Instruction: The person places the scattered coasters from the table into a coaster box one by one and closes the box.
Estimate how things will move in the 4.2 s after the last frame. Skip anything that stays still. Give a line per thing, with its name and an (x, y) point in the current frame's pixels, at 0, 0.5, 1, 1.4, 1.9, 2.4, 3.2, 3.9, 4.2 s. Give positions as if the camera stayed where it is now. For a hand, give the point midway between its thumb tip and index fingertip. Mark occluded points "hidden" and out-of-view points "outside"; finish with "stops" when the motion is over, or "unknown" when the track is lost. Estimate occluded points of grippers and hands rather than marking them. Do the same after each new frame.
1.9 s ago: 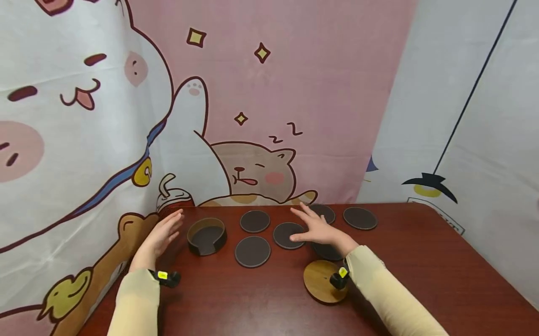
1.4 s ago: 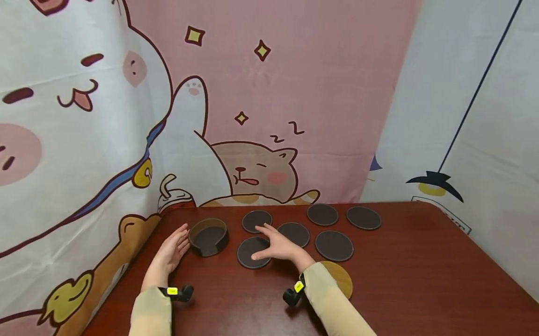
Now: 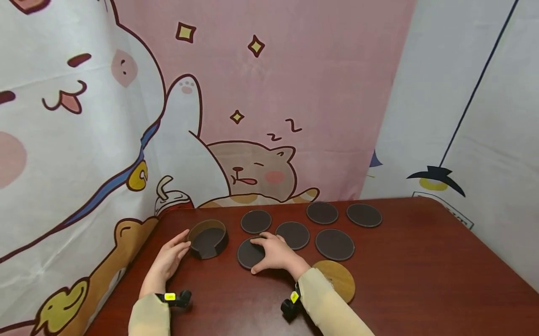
dark round coaster: (252, 254) (256, 240) (253, 235) (241, 233) (229, 225) (214, 224) (204, 233) (203, 238) (207, 242)
right hand: (256, 257) (260, 244) (257, 240) (245, 238) (233, 229) (218, 226) (209, 234) (209, 238) (219, 226)

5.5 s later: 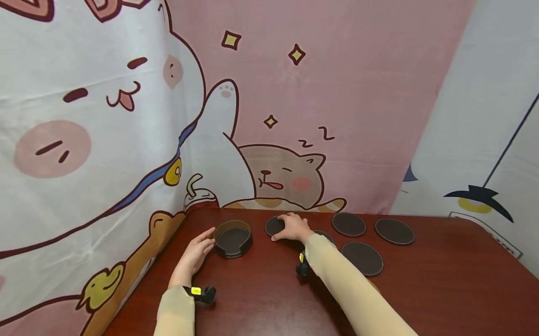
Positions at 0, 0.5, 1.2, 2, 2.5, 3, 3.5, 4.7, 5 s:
dark round coaster: (277, 227) (279, 225) (285, 216) (278, 216) (258, 219) (239, 224) (231, 232) (233, 239) (233, 239)
right hand: (280, 229) (282, 228) (289, 219) (281, 220) (262, 222) (243, 228) (235, 235) (266, 230) (299, 233)

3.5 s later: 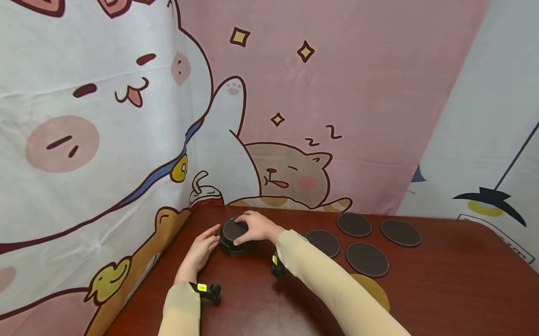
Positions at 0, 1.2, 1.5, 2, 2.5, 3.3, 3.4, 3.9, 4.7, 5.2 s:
dark round coaster: (323, 244) (323, 244) (323, 244) (323, 244) (331, 243) (330, 232) (331, 229) (329, 229) (284, 222) (254, 224)
right hand: (240, 233) (271, 228) (304, 232) (320, 243) (324, 248) (325, 238) (326, 234) (325, 234) (285, 227) (257, 227)

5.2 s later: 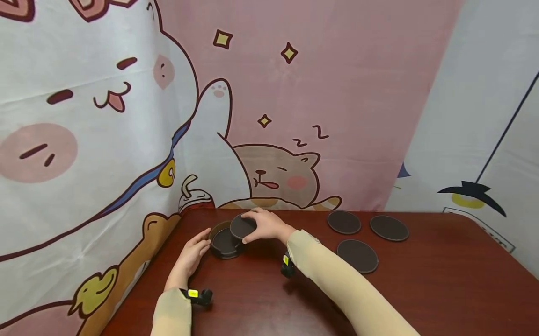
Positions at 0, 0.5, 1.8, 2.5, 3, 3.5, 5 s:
dark round coaster: (243, 227) (231, 232) (228, 239) stops
dark round coaster: (357, 256) (357, 256) (357, 256) (357, 256) (364, 256) (362, 256) (352, 245)
right hand: (247, 229) (235, 234) (282, 245) (360, 252) (364, 258) (363, 259) (354, 248)

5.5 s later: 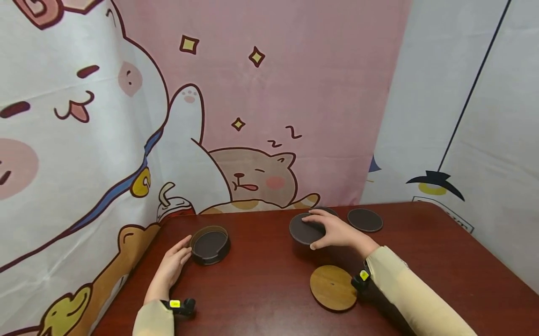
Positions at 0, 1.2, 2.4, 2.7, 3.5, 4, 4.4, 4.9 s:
dark round coaster: (307, 229) (225, 235) (208, 244) stops
dark round coaster: (325, 210) (325, 210) (325, 210) (325, 210) (320, 217) (320, 218) (318, 220) (308, 212)
right hand: (311, 234) (231, 239) (240, 230) (278, 215) (322, 213) (323, 219) (322, 223) (312, 216)

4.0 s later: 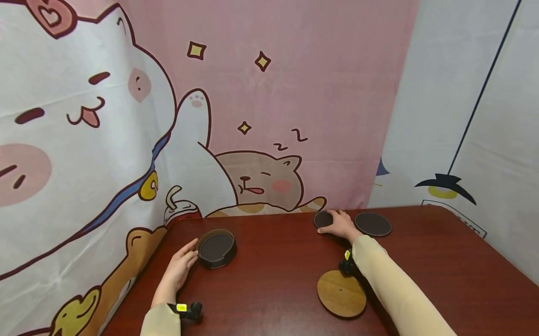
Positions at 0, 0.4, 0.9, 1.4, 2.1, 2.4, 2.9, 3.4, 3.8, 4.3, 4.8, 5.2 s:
dark round coaster: (326, 220) (325, 223) (315, 215) (305, 217) (273, 229) (253, 230) (228, 238) (217, 242) stops
right hand: (330, 221) (328, 225) (318, 219) (307, 220) (275, 233) (254, 235) (231, 241) (221, 246) (218, 249) (220, 250) (283, 232) (348, 222)

